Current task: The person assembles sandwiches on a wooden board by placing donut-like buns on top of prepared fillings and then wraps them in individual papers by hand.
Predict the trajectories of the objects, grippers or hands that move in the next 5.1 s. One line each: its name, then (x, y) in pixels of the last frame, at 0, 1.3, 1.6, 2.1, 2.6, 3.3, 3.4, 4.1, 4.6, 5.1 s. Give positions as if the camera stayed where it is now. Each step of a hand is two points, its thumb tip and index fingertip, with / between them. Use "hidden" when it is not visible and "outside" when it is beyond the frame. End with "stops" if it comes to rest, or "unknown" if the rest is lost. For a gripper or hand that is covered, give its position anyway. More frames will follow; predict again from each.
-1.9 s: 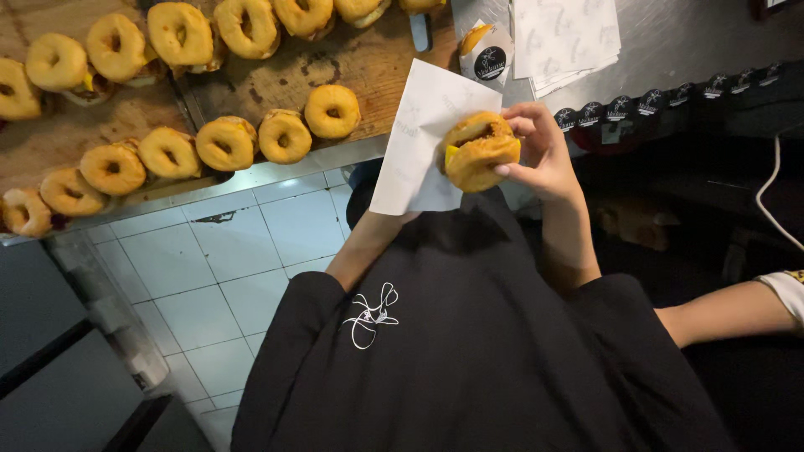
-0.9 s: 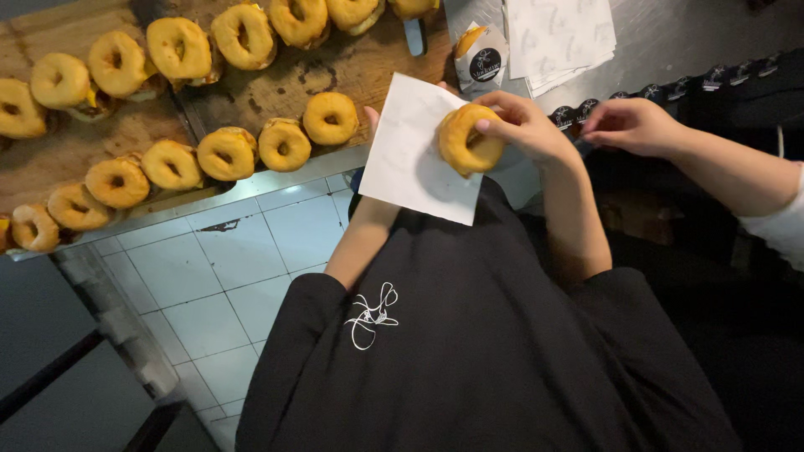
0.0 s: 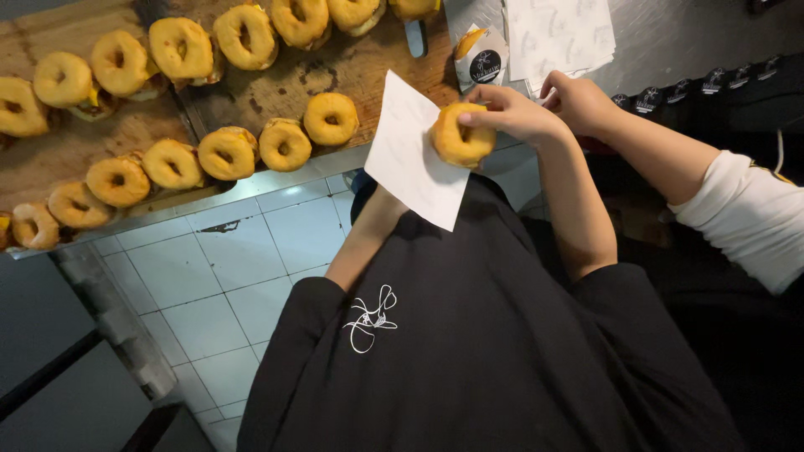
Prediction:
donut-bun sandwich: (462, 134) (445, 112) (453, 117) (452, 116) (451, 123) (441, 130) (437, 131) (447, 120) (464, 147) (459, 164)
white printed wrapping paper: (418, 151) (428, 138) (416, 140) (421, 141) (435, 160) (396, 145) (397, 144) (427, 130) (444, 149) (449, 143)
left hand: (424, 118)/(451, 111) (432, 142)/(437, 127) (429, 150)/(437, 147) (422, 145)/(432, 128) (417, 128)/(434, 107) (439, 124)/(451, 105) (443, 128)/(452, 107) (417, 127)/(421, 100) (434, 143)/(439, 128) (429, 150)/(458, 139)
right hand: (461, 122)/(463, 114) (460, 146)/(484, 90) (476, 137)/(506, 77) (466, 143)/(485, 97) (475, 129)/(474, 99) (465, 122)/(456, 122) (461, 123)/(453, 123) (469, 113)/(461, 107) (486, 61)/(474, 54) (450, 80)/(446, 86)

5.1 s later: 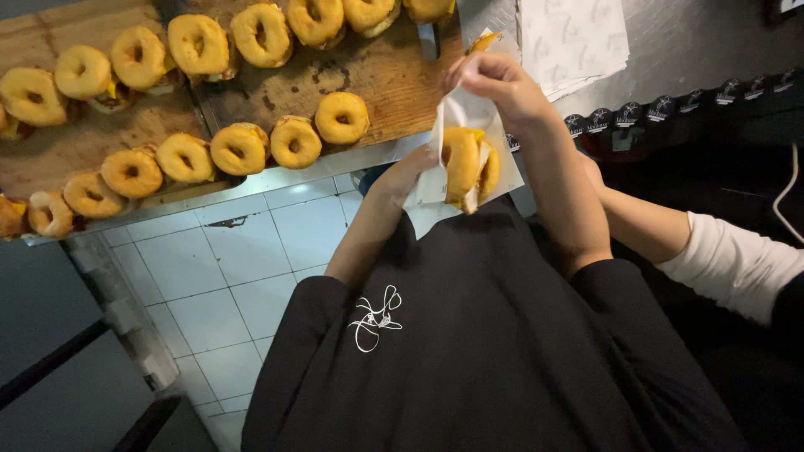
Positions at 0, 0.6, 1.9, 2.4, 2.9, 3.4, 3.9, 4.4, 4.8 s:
donut-bun sandwich: (469, 166) (444, 85) (453, 66) (453, 67) (470, 71) (475, 64) (477, 74) (466, 64) (472, 64)
white printed wrapping paper: (460, 144) (426, 101) (436, 91) (426, 86) (439, 91) (441, 81) (435, 81) (436, 84) (444, 86)
left hand: (440, 152)/(468, 141) (406, 100)/(430, 83) (431, 100)/(430, 77) (413, 79)/(423, 60) (436, 88)/(455, 76) (447, 93)/(459, 74) (466, 119)/(458, 68) (459, 115)/(458, 92) (456, 103)/(459, 87)
right hand: (463, 82)/(459, 88) (530, 87)/(521, 73) (479, 157)/(491, 139) (469, 150)/(478, 115) (450, 133)/(424, 139) (442, 140)/(441, 134) (468, 130)/(555, 39) (501, 134)/(541, 90) (487, 128)/(498, 123)

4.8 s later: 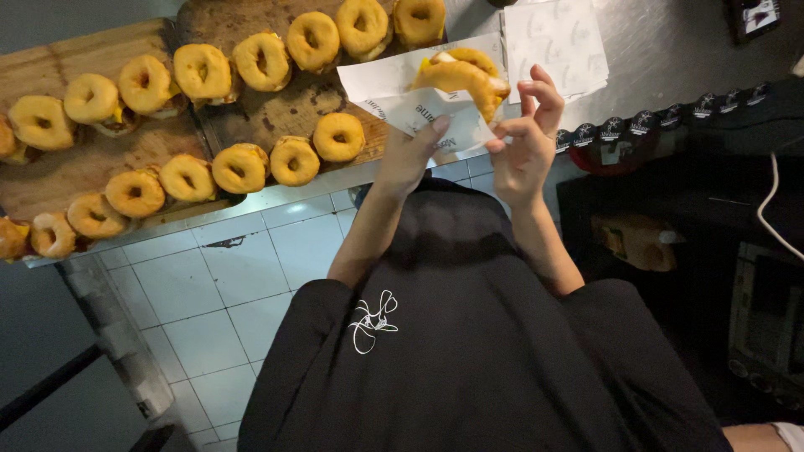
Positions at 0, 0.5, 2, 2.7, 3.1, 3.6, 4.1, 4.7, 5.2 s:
donut-bun sandwich: (460, 82) (477, 95) (476, 96) (484, 83) (476, 95) (493, 89) (484, 100) (485, 90) (483, 100)
white printed wrapping paper: (433, 103) (440, 109) (438, 111) (454, 101) (445, 109) (450, 102) (450, 113) (480, 115) (478, 126)
left hand: (446, 119)/(448, 104) (465, 139)/(467, 117) (431, 131)/(449, 126) (435, 114)/(406, 75) (409, 107)/(428, 90) (445, 129)/(443, 101) (410, 119)/(432, 87) (456, 149)/(457, 124) (465, 140)/(460, 99)
right hand: (476, 142)/(487, 137) (486, 139)/(482, 100) (475, 142)/(472, 107) (478, 122)/(476, 95) (467, 136)/(470, 101) (488, 129)/(487, 102) (479, 140)/(479, 107) (481, 136)/(478, 110) (473, 155)/(482, 112)

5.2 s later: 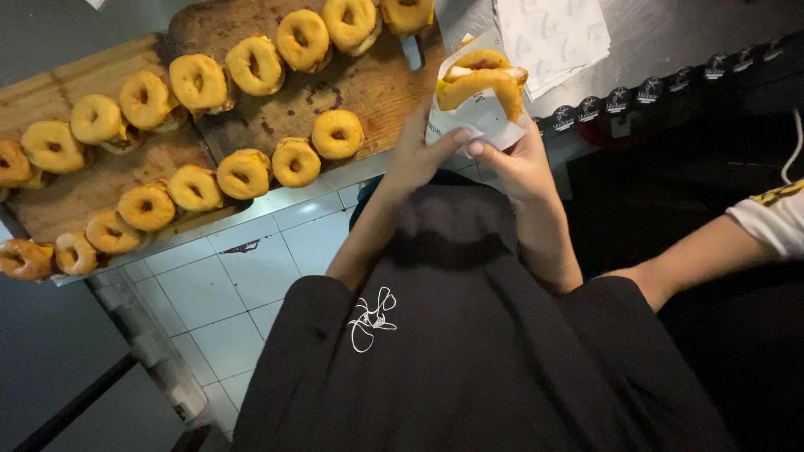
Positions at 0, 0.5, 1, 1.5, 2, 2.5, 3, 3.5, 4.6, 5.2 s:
donut-bun sandwich: (480, 84) (470, 80) (483, 86) (464, 79) (453, 86) (458, 94) (455, 85) (452, 90) (459, 101) (455, 88)
white printed wrapping paper: (477, 110) (474, 108) (479, 110) (463, 104) (453, 108) (457, 108) (452, 108) (451, 114) (457, 122) (453, 113)
left hand: (465, 127)/(457, 86) (462, 124)/(456, 92) (475, 135)/(465, 98) (460, 125)/(451, 99) (456, 134)/(439, 97) (457, 145)/(437, 97) (452, 136)/(435, 93) (443, 133)/(433, 99) (450, 141)/(439, 109) (444, 135)/(438, 111)
right hand: (474, 141)/(480, 96) (491, 127)/(490, 99) (485, 123)/(497, 98) (496, 128)/(516, 86) (471, 138)/(484, 130) (466, 140)/(473, 134) (465, 140)/(469, 140) (469, 136)/(501, 106) (462, 143)/(510, 115) (472, 167)/(508, 144)

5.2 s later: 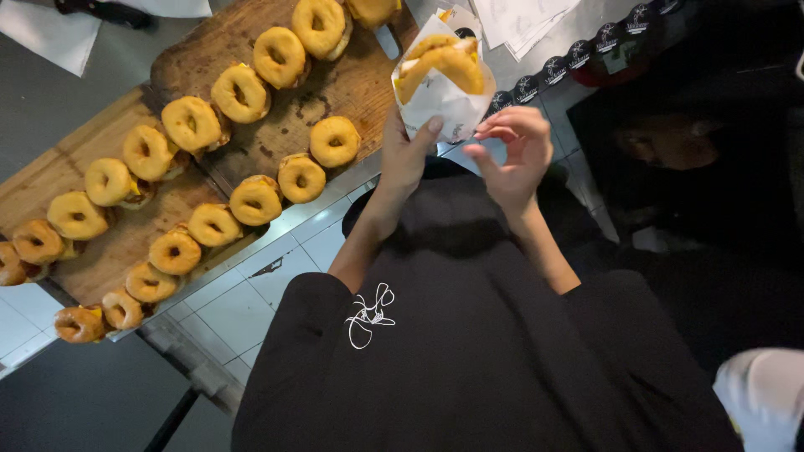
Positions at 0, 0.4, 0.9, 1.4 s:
donut-bun sandwich: (441, 69) (442, 64) (449, 53) (446, 50)
white printed wrapping paper: (443, 95) (445, 90) (449, 80) (446, 78)
left hand: (438, 120)/(428, 97) (437, 114)/(429, 94) (455, 108)/(437, 85) (455, 105)/(436, 80)
right hand: (471, 146)/(503, 114) (465, 137)/(488, 114) (462, 116)/(477, 108) (466, 111)/(470, 112)

